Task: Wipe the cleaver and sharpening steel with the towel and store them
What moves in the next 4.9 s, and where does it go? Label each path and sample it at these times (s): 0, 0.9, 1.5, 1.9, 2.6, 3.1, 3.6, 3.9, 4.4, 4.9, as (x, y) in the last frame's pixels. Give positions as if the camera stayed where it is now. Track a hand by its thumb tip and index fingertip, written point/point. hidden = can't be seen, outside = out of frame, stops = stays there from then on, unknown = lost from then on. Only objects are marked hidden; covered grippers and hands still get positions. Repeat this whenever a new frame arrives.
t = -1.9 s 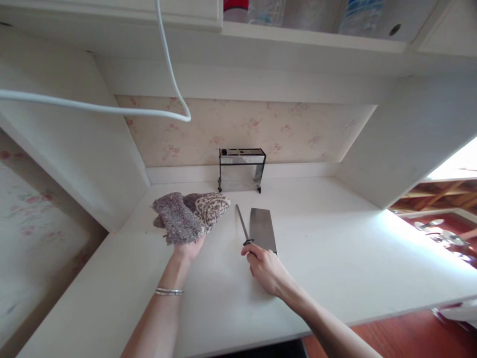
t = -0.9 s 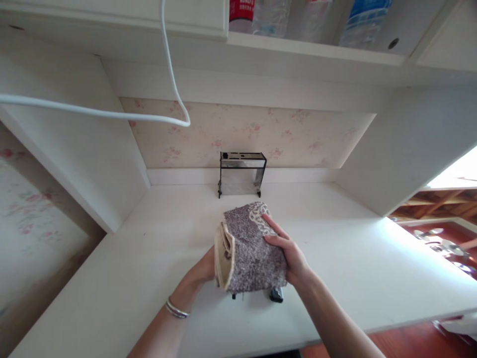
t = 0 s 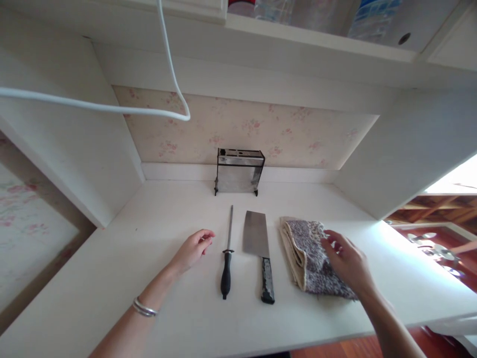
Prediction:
steel cleaver with dark handle: (260, 249) (267, 229) (283, 142) (262, 131) (254, 139) (257, 156) (257, 147) stops
black-handled sharpening steel: (228, 254) (228, 254) (228, 254) (228, 254) (228, 254) (228, 254) (228, 252) (229, 245) (235, 131) (242, 104)
left hand: (212, 238)/(215, 237) (214, 242)/(217, 242) (213, 242)/(217, 243) (213, 242)/(217, 243) (212, 242)/(217, 243) (212, 242)/(217, 243) (217, 269)/(232, 273) (231, 256)/(234, 269) (246, 116)/(237, 114) (248, 82)/(245, 94)
right hand: (320, 243)/(318, 235) (282, 252)/(277, 246) (291, 128)/(296, 131) (273, 110)/(276, 121) (255, 119)/(261, 124) (249, 147)/(254, 150) (269, 193)/(268, 195) (281, 210)/(277, 213) stops

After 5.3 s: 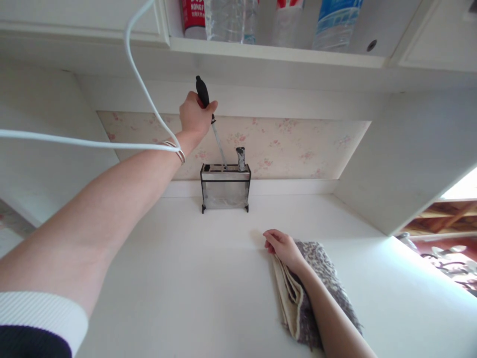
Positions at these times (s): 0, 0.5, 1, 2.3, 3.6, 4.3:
black-handled sharpening steel: (212, 120) (213, 122) (218, 122) (222, 125) (225, 158) (225, 157)
left hand: (216, 101)/(212, 114) (219, 103)/(210, 109) (223, 106)/(215, 98) (228, 110)/(217, 104) (227, 161)/(223, 155) (232, 157)/(222, 157)

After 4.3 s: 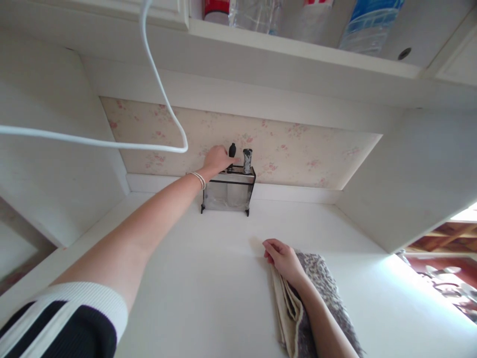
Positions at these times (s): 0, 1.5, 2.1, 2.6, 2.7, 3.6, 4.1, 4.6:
grey patterned towel: (302, 306) (302, 306) (322, 308) (349, 322) stops
steel cleaver with dark handle: (247, 163) (308, 170) stops
black-handled sharpening steel: (232, 157) (294, 165) (298, 166) stops
black and metal knife rack: (228, 191) (288, 192) stops
left hand: (238, 157)/(227, 157) (268, 206)/(269, 188) (220, 241)/(227, 238) (183, 287)/(184, 290) (185, 288)/(188, 289) (181, 290)/(193, 282) (178, 291)/(193, 280) (179, 290)/(194, 277)
right hand: (266, 243)/(262, 248) (261, 249)/(258, 252) (288, 287)/(291, 263) (270, 275)/(272, 270) (227, 276)/(231, 288) (180, 282)/(182, 297) stops

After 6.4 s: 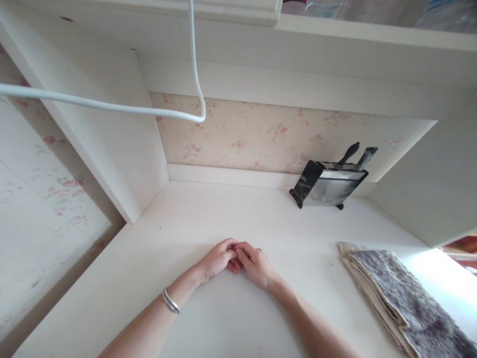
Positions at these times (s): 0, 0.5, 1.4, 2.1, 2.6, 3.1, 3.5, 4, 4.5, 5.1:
right hand: (239, 249)/(233, 252) (238, 253)/(232, 260) (240, 262)/(232, 267) (239, 264)/(234, 256) (238, 264)/(234, 257) (237, 265)/(234, 259) (236, 265)/(232, 259) stops

